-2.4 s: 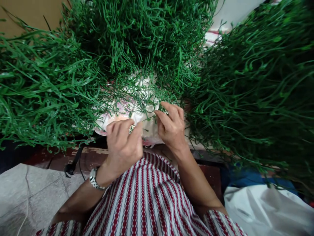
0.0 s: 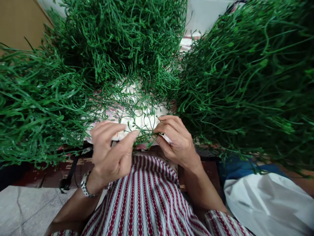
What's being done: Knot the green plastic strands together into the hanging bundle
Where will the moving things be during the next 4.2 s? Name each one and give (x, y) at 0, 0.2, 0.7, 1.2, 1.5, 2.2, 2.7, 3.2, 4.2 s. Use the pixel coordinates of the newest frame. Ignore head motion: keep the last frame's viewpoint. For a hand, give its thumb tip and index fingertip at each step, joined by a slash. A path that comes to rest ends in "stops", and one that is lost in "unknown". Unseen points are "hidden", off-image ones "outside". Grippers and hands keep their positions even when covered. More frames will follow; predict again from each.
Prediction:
small bunch of green plastic strands: (143, 136) (146, 136) (143, 139) (143, 140) (143, 146) (145, 150) (144, 145) stops
left hand: (132, 140)/(141, 131) (143, 135)/(148, 136) (136, 136)/(141, 138) (139, 139)/(141, 141) (140, 142)/(142, 145) (141, 146)/(142, 149) (138, 143)/(139, 144) (140, 145)/(141, 148) (141, 147)/(142, 148)
right hand: (157, 135)/(154, 134) (152, 135)/(148, 134) (148, 140)/(144, 132) (148, 142)/(143, 136) (150, 148)/(145, 144) (155, 149)/(150, 149) (148, 144)/(147, 141) (148, 145)/(149, 144) (150, 141)/(150, 143)

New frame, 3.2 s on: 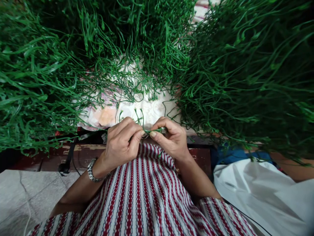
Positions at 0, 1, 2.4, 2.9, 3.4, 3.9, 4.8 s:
small bunch of green plastic strands: (146, 133) (145, 132) (141, 133) (141, 135) (137, 149) (138, 144) (122, 132)
left hand: (141, 132)/(143, 135) (142, 134)/(144, 135) (134, 135)/(144, 134) (133, 133)/(140, 130) (129, 152)/(135, 155) (130, 144)/(135, 144) (119, 128)/(125, 126)
right hand: (150, 132)/(152, 132) (152, 128)/(153, 130) (135, 148)/(134, 130) (146, 138)/(142, 132) (152, 155)/(156, 156) (159, 150)/(163, 153) (173, 134)/(167, 134)

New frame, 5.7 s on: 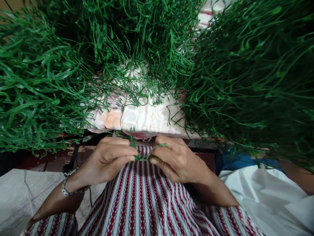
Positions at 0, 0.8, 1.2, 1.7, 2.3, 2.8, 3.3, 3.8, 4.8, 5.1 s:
small bunch of green plastic strands: (140, 156) (141, 131) (141, 129) (147, 134) (145, 130) (145, 130) (142, 135) (141, 134) (130, 140) (134, 140)
folded tuft of green plastic strands: hidden hidden hidden hidden hidden hidden hidden hidden (183, 142) (166, 134)
left hand: (134, 155)/(140, 160) (140, 126)/(146, 127) (139, 124)/(143, 125) (140, 131)/(147, 133) (142, 126)/(145, 126) (144, 130)/(145, 130) (142, 129)/(141, 129) (141, 128)/(143, 130) (136, 128)/(140, 128) (142, 125)/(140, 129)
right hand: (153, 158)/(154, 157) (146, 130)/(144, 120) (153, 128)/(150, 123) (156, 127)/(145, 127) (144, 134)/(146, 134) (147, 132)/(146, 125) (143, 136)/(147, 137) (146, 135)/(147, 138) (181, 145)/(178, 155) (164, 136)/(161, 145)

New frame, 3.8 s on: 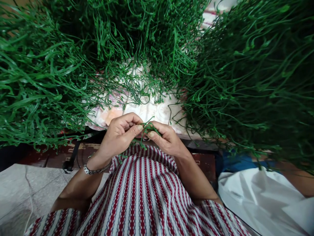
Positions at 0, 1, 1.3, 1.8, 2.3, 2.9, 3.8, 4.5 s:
small bunch of green plastic strands: (142, 132) (131, 137) (135, 138) (142, 133) (142, 135) (142, 137) (144, 139) (145, 142)
folded tuft of green plastic strands: hidden (184, 141) (167, 133) (160, 128) (157, 130) (156, 133) (157, 136) (157, 136)
left hand: (143, 126)/(144, 128) (137, 126)/(141, 125) (143, 122)/(142, 126) (152, 126)/(152, 126) (149, 126)/(148, 129) (149, 128)/(146, 131) (152, 130)/(149, 132) (156, 135)/(151, 137)
right hand: (147, 133)/(148, 136) (182, 143)/(179, 153) (165, 134)/(162, 144) (157, 131)/(159, 139) (152, 132)/(150, 127) (150, 135)/(158, 141) (152, 138)/(158, 146) (153, 136)/(156, 140)

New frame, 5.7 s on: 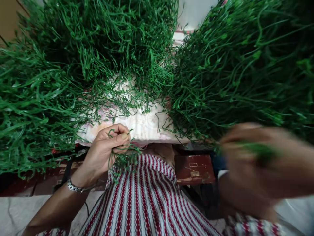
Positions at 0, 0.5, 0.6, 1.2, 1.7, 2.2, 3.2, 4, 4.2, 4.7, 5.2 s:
small bunch of green plastic strands: (124, 155) (125, 153) (124, 153) (130, 156) (123, 144) (130, 147) (130, 143) (134, 144) stops
left hand: (130, 134)/(126, 137) (133, 132)/(131, 131) (132, 132)/(130, 130) (138, 134)/(138, 134) (119, 122)/(127, 106) (130, 128)/(135, 112) (135, 144)/(130, 141) (134, 146)/(133, 143) (134, 144)/(134, 142) (134, 145)/(135, 148) (132, 145)/(131, 149)

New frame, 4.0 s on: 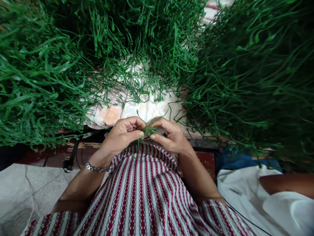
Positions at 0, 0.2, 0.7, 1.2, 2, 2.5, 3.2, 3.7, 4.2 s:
small bunch of green plastic strands: (146, 132) (147, 132) (147, 132) (147, 133) (145, 147) (144, 150) (144, 170) (148, 145) (150, 150)
left hand: (146, 134)/(145, 131) (145, 132)/(145, 130) (145, 134)/(146, 137) (143, 133)/(142, 137) (141, 147)/(140, 154) (139, 146)/(140, 151) (134, 162)/(129, 173) (141, 144)/(145, 150) (143, 146)/(144, 155)
right hand: (150, 136)/(149, 129) (151, 134)/(151, 132) (145, 138)/(144, 129) (144, 137)/(147, 139) (146, 155)/(148, 159) (148, 151)/(144, 150) (153, 167)/(155, 170) (153, 147)/(151, 148) (152, 150)/(156, 153)

